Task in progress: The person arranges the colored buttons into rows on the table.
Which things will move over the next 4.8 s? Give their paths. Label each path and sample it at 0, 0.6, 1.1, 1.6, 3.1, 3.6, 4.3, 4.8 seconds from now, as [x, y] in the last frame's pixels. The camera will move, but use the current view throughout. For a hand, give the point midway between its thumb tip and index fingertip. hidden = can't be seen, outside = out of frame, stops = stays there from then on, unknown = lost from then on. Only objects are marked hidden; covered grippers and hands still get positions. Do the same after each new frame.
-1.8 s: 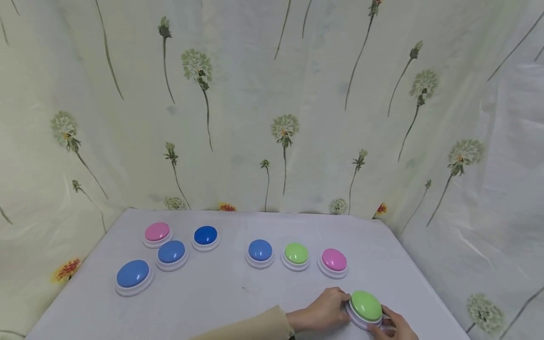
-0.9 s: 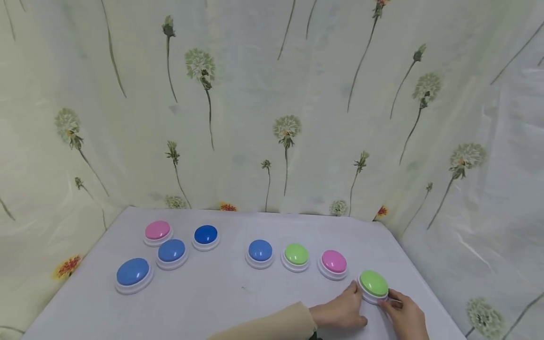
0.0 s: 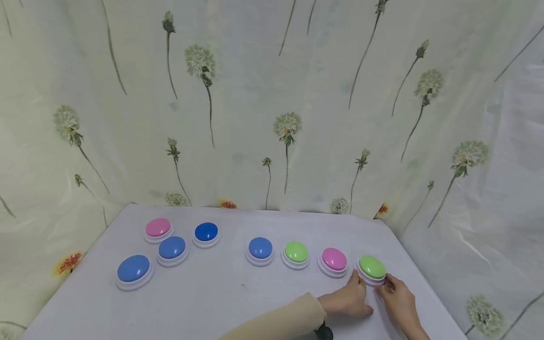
left hand: [375, 289] [355, 320] outside outside [136, 245] [135, 262] [144, 272] [148, 271]
right hand: [389, 277] [358, 292] [321, 292] [289, 302] [189, 264] [168, 275] [160, 271] [164, 269]

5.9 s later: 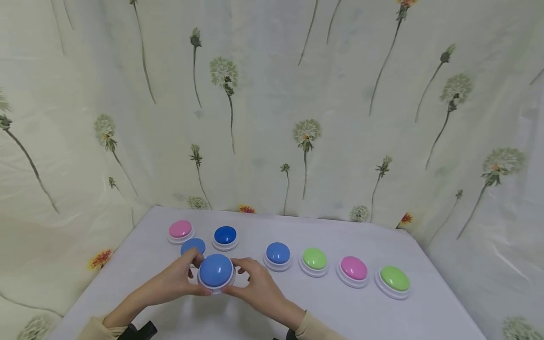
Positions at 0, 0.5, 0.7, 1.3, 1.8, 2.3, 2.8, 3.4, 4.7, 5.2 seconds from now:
light blue button with white base: [216, 271] [248, 276] [256, 278] [276, 286] [279, 293] stops
left hand: [222, 273] [252, 277] [261, 279] [281, 286] [283, 294] [283, 294] [280, 291] [265, 288] [197, 238] [191, 245]
right hand: [236, 270] [266, 275] [275, 277] [293, 285] [296, 293] [296, 295] [293, 285] [278, 279] [225, 239] [216, 251]

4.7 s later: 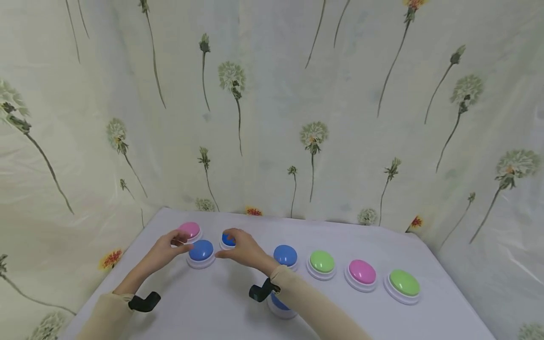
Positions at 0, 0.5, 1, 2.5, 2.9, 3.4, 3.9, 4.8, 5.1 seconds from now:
light blue button with white base: [201, 251] [201, 251] [201, 251] [213, 254] [229, 260] [254, 284] [275, 308] [326, 327] [335, 316]
left hand: [205, 239] [199, 247] [206, 252] [221, 256] [236, 262] [259, 287] [282, 308] [331, 330] [337, 319]
right hand: [232, 241] [224, 252] [220, 255] [233, 254] [248, 260] [271, 284] [295, 307] [344, 328] [351, 318]

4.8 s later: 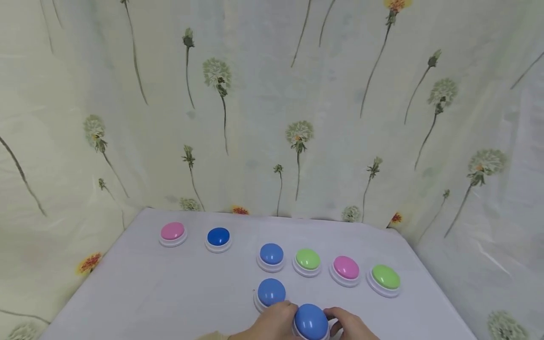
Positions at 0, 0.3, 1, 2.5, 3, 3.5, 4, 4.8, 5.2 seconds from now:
light blue button with white base: [311, 322] [320, 311] [318, 299] stops
left hand: [316, 325] [322, 314] [320, 302] [297, 321] [261, 302] [240, 272] [223, 248] [222, 238] [225, 239]
right hand: [329, 323] [335, 312] [333, 299] [308, 307] [283, 302] [266, 268] [251, 242] [238, 238] [236, 238]

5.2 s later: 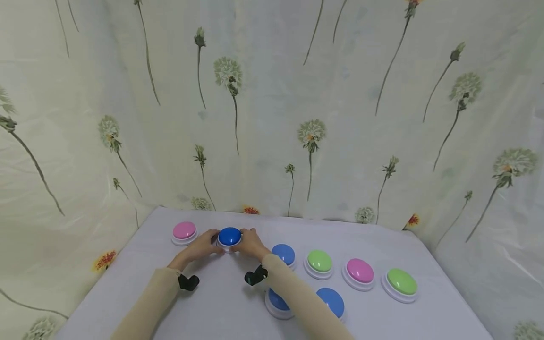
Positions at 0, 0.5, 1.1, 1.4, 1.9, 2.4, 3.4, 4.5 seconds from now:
dark blue button with white base: [230, 237] [229, 239] [226, 240] [229, 249] [246, 266] [278, 292] outside [377, 318]
left hand: [236, 239] [236, 239] [233, 242] [236, 251] [251, 268] [284, 292] outside [380, 317]
right hand: [247, 238] [246, 239] [243, 240] [247, 248] [264, 264] [294, 289] outside [391, 316]

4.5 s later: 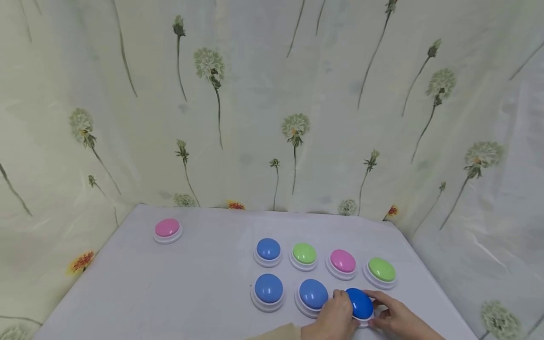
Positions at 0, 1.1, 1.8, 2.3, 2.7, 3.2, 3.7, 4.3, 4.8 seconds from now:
left hand: [361, 304] [365, 305] [329, 328] outside [226, 331] [191, 284] [171, 249] [173, 234] [179, 237]
right hand: [371, 302] [370, 294] [336, 301] [287, 312] [252, 311] [219, 272] [208, 240] [195, 235] [190, 236]

